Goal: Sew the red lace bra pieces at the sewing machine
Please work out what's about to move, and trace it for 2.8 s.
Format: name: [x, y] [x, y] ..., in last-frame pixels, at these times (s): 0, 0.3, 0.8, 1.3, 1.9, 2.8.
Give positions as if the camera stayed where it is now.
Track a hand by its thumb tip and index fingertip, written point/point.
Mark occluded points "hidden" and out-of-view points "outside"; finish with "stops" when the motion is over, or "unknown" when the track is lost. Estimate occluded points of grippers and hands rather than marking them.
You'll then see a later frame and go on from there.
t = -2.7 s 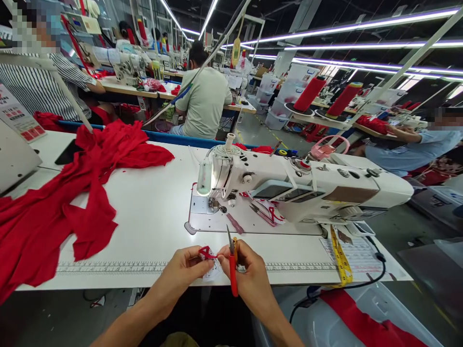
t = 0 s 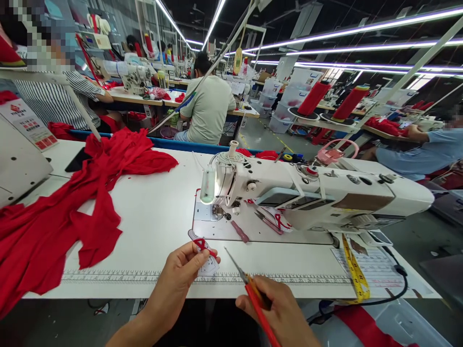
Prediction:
scissors with red and yellow handles: [249, 287] [294, 249] stops
white label with red ribbon loop: [205, 255] [197, 230] [207, 226] [205, 227] [210, 230] [208, 233]
left hand: [210, 247]/[210, 258] [201, 226]/[192, 238] [206, 219]/[206, 226] [196, 220]/[204, 218] [200, 227]/[211, 225] [190, 229]/[209, 228]
right hand: [238, 289]/[265, 304] [298, 258]/[299, 253] [214, 225]/[212, 232] [211, 230]/[212, 232] [218, 227]/[217, 235] [219, 232]/[211, 230]

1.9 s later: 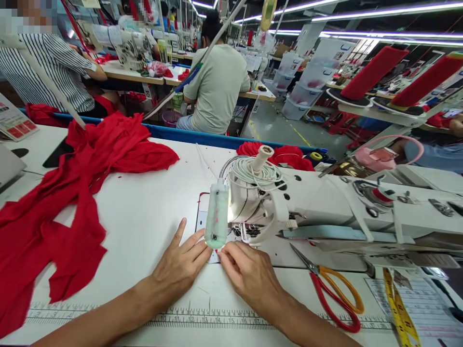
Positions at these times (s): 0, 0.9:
left hand: [201, 251]/[215, 247] [189, 250]/[213, 248]
right hand: [224, 251]/[223, 261] [226, 257]/[215, 252]

